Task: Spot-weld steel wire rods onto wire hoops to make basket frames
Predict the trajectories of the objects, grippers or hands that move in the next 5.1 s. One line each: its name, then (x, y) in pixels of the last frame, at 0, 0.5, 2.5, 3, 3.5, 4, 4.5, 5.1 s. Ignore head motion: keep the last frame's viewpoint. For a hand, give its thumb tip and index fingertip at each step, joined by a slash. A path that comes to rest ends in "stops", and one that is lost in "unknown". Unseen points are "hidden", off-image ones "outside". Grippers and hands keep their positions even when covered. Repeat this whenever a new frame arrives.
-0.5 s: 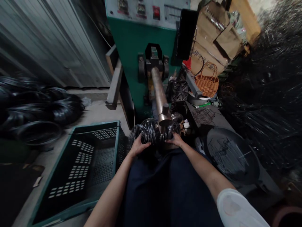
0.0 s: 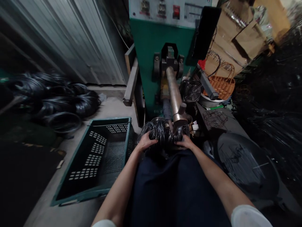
bundle of steel wire hoops: (158, 132) (162, 133) (160, 101) (177, 136) (190, 173) (187, 190) (183, 188) (185, 188)
right hand: (175, 143)/(177, 137) (179, 143)/(180, 139) (198, 142)/(195, 137) unknown

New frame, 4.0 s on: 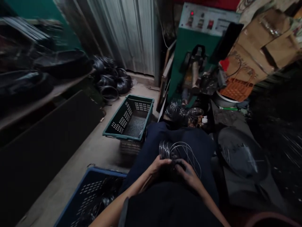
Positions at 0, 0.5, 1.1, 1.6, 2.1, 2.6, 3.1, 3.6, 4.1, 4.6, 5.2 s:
bundle of steel wire hoops: (169, 153) (168, 150) (170, 151) (173, 151) (181, 156) (181, 160) (182, 155) (181, 149) stops
left hand: (171, 161)/(173, 156) (170, 161)/(172, 154) (173, 160)/(175, 155) (177, 159)/(178, 156) (185, 165)/(186, 160) (179, 165)/(185, 163) (184, 159)/(185, 155) (184, 155)/(184, 153) (181, 154)/(180, 151) (181, 155)/(179, 150) (178, 156)/(177, 150)
right hand: (176, 168)/(174, 161) (170, 151)/(171, 151) (179, 144)/(174, 143) (173, 174)/(176, 162) unknown

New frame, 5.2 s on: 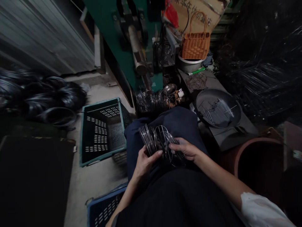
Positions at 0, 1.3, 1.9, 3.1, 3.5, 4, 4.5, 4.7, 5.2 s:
bundle of steel wire hoops: (159, 143) (166, 144) (164, 145) (163, 141) (160, 141) (157, 141) (154, 142) (158, 143) (161, 143)
left hand: (160, 152)/(158, 145) (170, 151)/(168, 143) (165, 152)/(163, 145) (170, 152)/(165, 145) (167, 153)/(163, 146) (161, 152)/(156, 147) (156, 151)/(151, 145) (164, 154)/(160, 147) (166, 153)/(163, 146)
right hand: (170, 147)/(167, 146) (171, 144)/(169, 142) (175, 139)/(171, 139) (172, 139)/(170, 133) (166, 139)/(166, 133) (165, 143)/(164, 136) (167, 140)/(165, 137) (167, 140)/(165, 137) (165, 144)/(165, 137)

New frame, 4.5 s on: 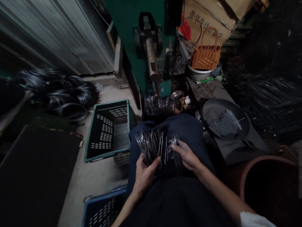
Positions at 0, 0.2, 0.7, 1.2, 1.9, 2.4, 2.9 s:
bundle of steel wire hoops: (158, 147) (162, 148) (165, 148) (168, 146) (168, 140) (167, 140) (167, 137)
left hand: (160, 156)/(155, 149) (168, 160)/(163, 152) (169, 159)/(167, 152) (171, 154)/(170, 148) (173, 149)/(171, 144) (177, 159)/(174, 145) (175, 157)/(172, 139)

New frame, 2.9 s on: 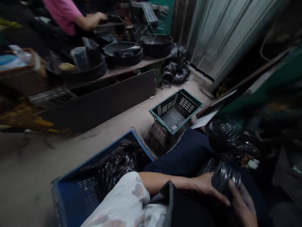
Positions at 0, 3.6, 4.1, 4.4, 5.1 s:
bundle of steel wire hoops: (226, 178) (167, 124) stops
left hand: (232, 212)/(231, 188) (195, 121)/(193, 117) (219, 136)/(217, 127) (221, 139)/(219, 130) (219, 144)/(220, 140)
right hand: (231, 182)/(227, 177) (188, 143)/(188, 142) (193, 145)/(194, 143) (194, 143)/(194, 142) (189, 144)/(191, 142)

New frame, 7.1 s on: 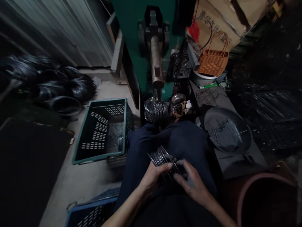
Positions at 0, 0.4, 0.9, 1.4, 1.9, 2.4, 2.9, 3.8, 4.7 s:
bundle of steel wire hoops: (163, 162) (160, 162) (160, 162) (159, 162) (158, 162) (157, 162) (159, 161) (157, 162) (157, 160)
left hand: (172, 164)/(172, 158) (168, 162)/(168, 156) (168, 166)/(169, 153) (165, 168)/(167, 154) (164, 172)/(165, 154) (165, 173)/(165, 157) (168, 170)/(167, 162) (164, 169)/(161, 165) (161, 161)/(163, 161)
right hand: (175, 176)/(174, 166) (185, 164)/(181, 163) (169, 176)/(170, 169) (169, 170)/(168, 168) (174, 160)/(173, 160) (160, 161)/(160, 163) (162, 158)/(164, 159) (160, 152)/(161, 152) (166, 168)/(167, 167)

